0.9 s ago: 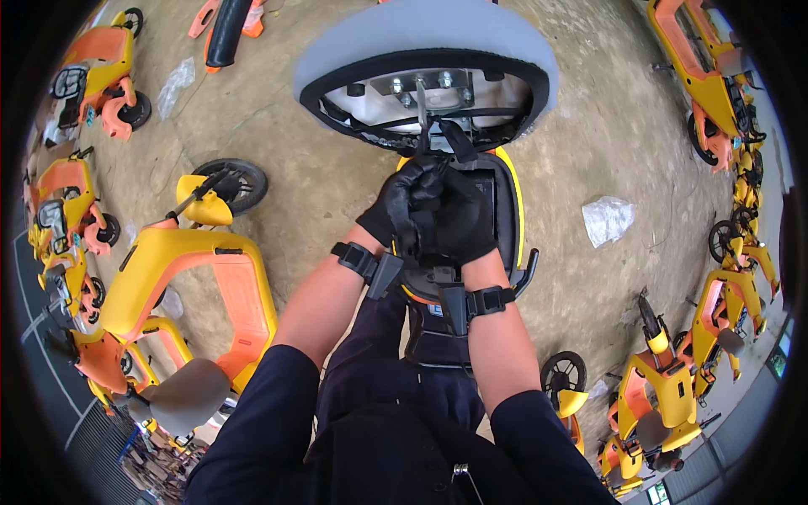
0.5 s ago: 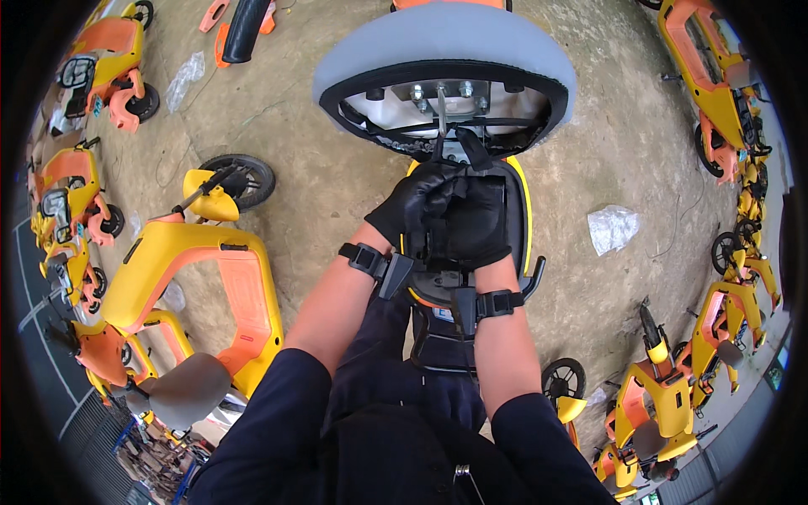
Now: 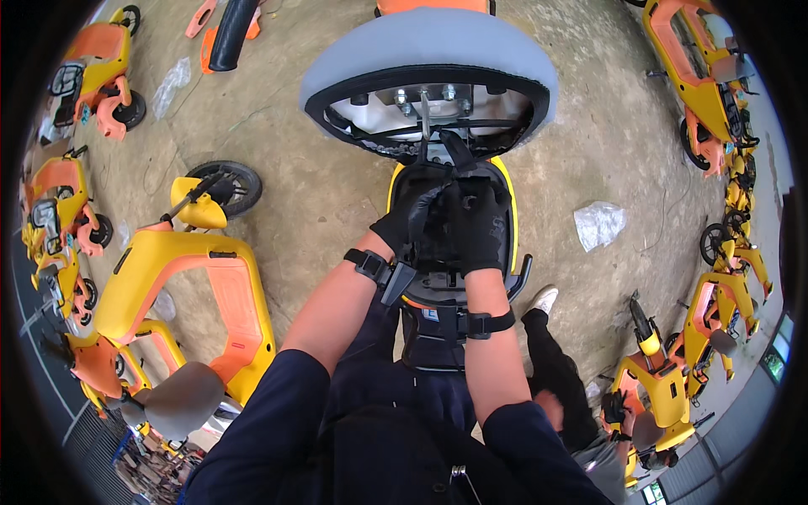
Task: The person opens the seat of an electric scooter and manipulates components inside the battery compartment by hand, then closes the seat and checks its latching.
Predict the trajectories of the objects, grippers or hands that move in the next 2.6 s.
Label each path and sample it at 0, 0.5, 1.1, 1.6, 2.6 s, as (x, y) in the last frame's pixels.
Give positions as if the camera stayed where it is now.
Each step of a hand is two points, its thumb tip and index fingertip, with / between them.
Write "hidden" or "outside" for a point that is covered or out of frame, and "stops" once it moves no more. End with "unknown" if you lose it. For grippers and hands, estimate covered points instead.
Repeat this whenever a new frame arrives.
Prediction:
black battery strap: (442, 192) (407, 170) (397, 165) (402, 154) (436, 181)
left hand: (441, 178)/(447, 178) (410, 173)/(428, 169) (396, 171)/(400, 174) (392, 145)/(415, 142) (271, 157)/(282, 155)
right hand: (448, 191)/(466, 182) (412, 217)/(416, 194) (486, 158)/(486, 159) (427, 178)/(420, 164) (491, 337)/(485, 339)

